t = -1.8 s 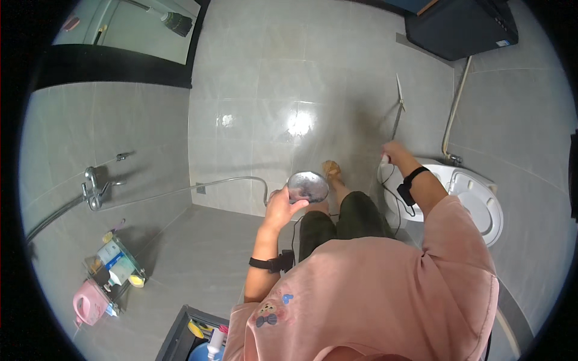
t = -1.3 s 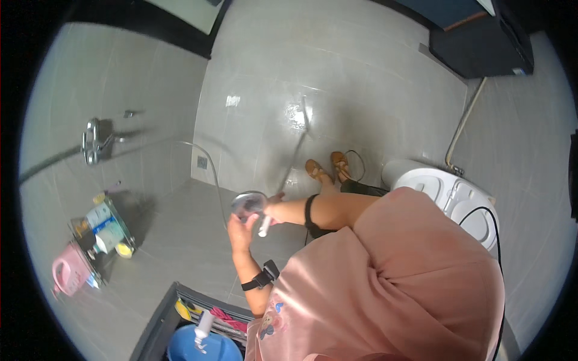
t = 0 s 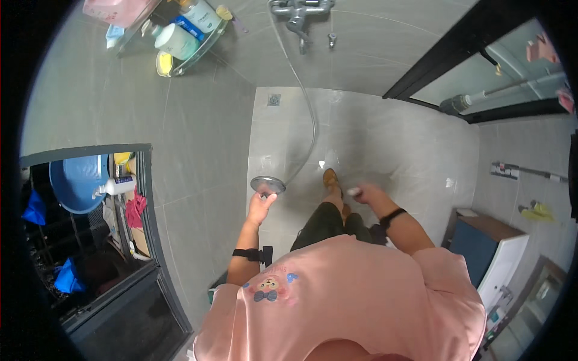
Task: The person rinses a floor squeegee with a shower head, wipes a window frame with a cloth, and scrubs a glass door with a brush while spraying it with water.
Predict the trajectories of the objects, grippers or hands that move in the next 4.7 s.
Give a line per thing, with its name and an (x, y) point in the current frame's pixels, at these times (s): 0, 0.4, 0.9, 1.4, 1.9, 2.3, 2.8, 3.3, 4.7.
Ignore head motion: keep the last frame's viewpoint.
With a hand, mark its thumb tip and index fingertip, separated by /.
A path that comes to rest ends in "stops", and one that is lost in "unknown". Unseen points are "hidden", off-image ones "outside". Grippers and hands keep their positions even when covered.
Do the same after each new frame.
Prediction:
chrome shower head: (268, 185) (252, 179) (313, 168) (318, 164) (401, 150) (443, 152) (461, 163) (454, 156) (413, 148)
long-handled floor squeegee: (377, 182) (314, 119) (402, 109) (341, 107) (433, 146) (468, 155) (460, 143) (466, 144) (425, 123)
left hand: (278, 191)/(274, 187) (262, 183)/(260, 183) (318, 178)/(308, 176) (333, 172)/(323, 170) (404, 159)/(394, 155) (443, 158)/(429, 155) (464, 167)/(450, 161) (457, 163)/(445, 158) (418, 154)/(405, 149)
right hand: (354, 192)/(355, 190) (308, 129)/(310, 131) (392, 118)/(393, 121) (334, 113)/(338, 115) (472, 168)/(475, 166) (497, 182)/(499, 182) (492, 164)/(493, 162) (498, 165)/(498, 163) (463, 136)/(464, 134)

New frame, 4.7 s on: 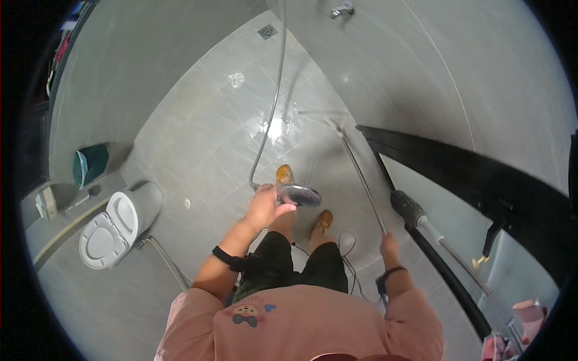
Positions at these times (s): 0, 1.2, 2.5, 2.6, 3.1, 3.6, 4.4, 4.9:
chrome shower head: (297, 195) (234, 161) (170, 247) (180, 260) (204, 285) (232, 294) (207, 281) (196, 274)
long-handled floor squeegee: (363, 180) (306, 67) (212, 160) (186, 167) (175, 170) (186, 169) (200, 186) (205, 210)
left hand: (295, 207)/(289, 188) (240, 171)/(234, 170) (172, 241)/(176, 244) (178, 250)/(182, 254) (203, 278)/(207, 282) (231, 287)/(235, 290) (209, 272)/(212, 277) (196, 265)/(199, 266)
right hand: (383, 230)/(387, 229) (337, 111)/(344, 108) (331, 94)/(342, 98) (239, 84)/(252, 81) (152, 107)/(156, 97) (154, 124)/(153, 116) (191, 145)/(193, 138) (205, 187)/(209, 180)

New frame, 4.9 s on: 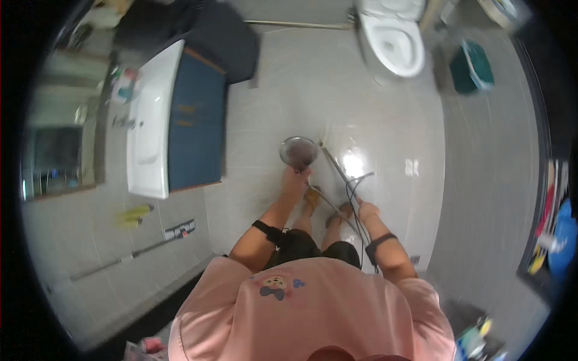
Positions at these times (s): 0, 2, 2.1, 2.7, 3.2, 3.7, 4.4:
chrome shower head: (298, 153) (424, 120) (424, 115) (440, 112) (403, 104) (404, 107) (426, 119)
long-handled floor squeegee: (341, 174) (420, 225) (421, 235) (417, 252) (426, 230) (410, 171) (396, 199)
left hand: (308, 167)/(304, 164) (421, 139)/(422, 136) (423, 132)/(423, 128) (437, 129)/(435, 125) (407, 122)/(406, 116) (404, 124)/(402, 121) (425, 138)/(423, 134)
right hand: (359, 202)/(360, 201) (436, 279)/(438, 277) (427, 308)/(431, 307) (411, 307)/(418, 304) (426, 296)/(432, 291) (420, 213)/(423, 207) (414, 240)/(419, 226)

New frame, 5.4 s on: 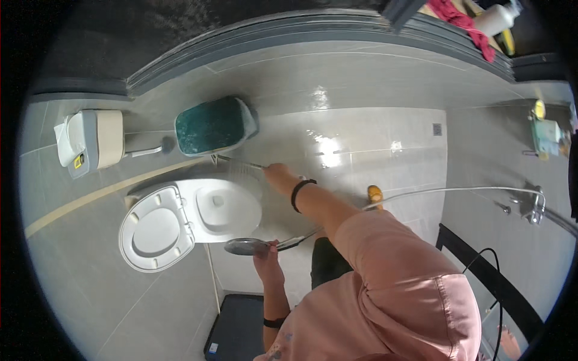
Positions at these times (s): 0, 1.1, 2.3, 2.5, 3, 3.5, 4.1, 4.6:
chrome shower head: (248, 246) (388, 205) (456, 195) (450, 208) (396, 259) (374, 298) (369, 332) outside
long-handled floor squeegee: (246, 164) (453, 154) (460, 125) stops
left hand: (273, 244)/(267, 240) (400, 215)/(396, 209) (459, 209)/(456, 204) (456, 220)/(452, 215) (410, 267)/(407, 261) (377, 322)/(367, 324) outside (388, 358)/(372, 358)
right hand: (269, 174)/(269, 170) (484, 168)/(483, 169) (467, 173)/(454, 165) (448, 223)/(446, 204) (417, 261)/(413, 256) (388, 295)/(384, 297) (385, 319)/(384, 323) (384, 349)/(381, 353)

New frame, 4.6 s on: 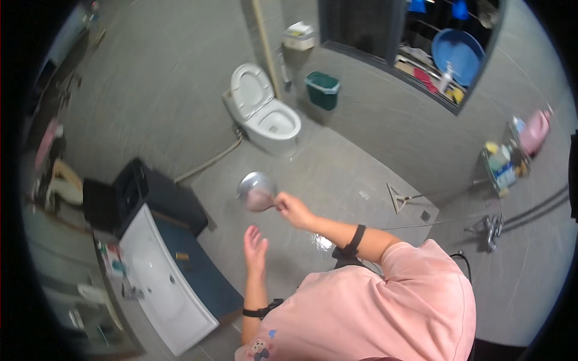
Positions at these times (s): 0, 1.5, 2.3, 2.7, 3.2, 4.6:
chrome shower head: (257, 191) (325, 98) (331, 90) (336, 76) (326, 71) (313, 80)
white and yellow scrub brush: (402, 58) (402, 58) (401, 61) (412, 69) (383, 12) (342, 42)
left hand: (265, 237)/(253, 225) (336, 104)/(334, 104) (341, 94)/(336, 92) (349, 80)/(345, 75) (339, 76)/(336, 71) (325, 84)/(322, 80)
right hand: (282, 207)/(278, 203) (496, 180)/(496, 177) (397, 71)/(399, 64) (406, 73)/(406, 75) (396, 24)/(388, 15) (348, 50)/(340, 45)

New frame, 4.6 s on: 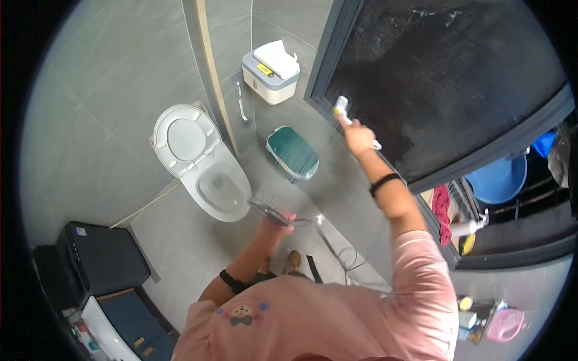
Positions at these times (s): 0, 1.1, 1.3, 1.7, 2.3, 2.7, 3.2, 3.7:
chrome shower head: (271, 213) (270, 217) (266, 217) (264, 207) (261, 213) (265, 213) (280, 214) (302, 217)
white and yellow scrub brush: (349, 119) (361, 141) (335, 115) (326, 100) (312, 112) (364, 148) (401, 198) (409, 205)
left hand: (289, 226)/(287, 218) (286, 228)/(286, 217) (283, 228)/(285, 215) (279, 220)/(279, 204) (275, 225)/(276, 210) (280, 225)/(283, 210) (296, 228)/(293, 222) (317, 235)/(315, 227)
right hand: (352, 129)/(340, 113) (369, 155)/(356, 138) (341, 128)/(331, 111) (337, 107)/(322, 97) (319, 119)/(309, 107) (375, 162)/(362, 147) (403, 211)/(398, 195) (410, 221)/(403, 203)

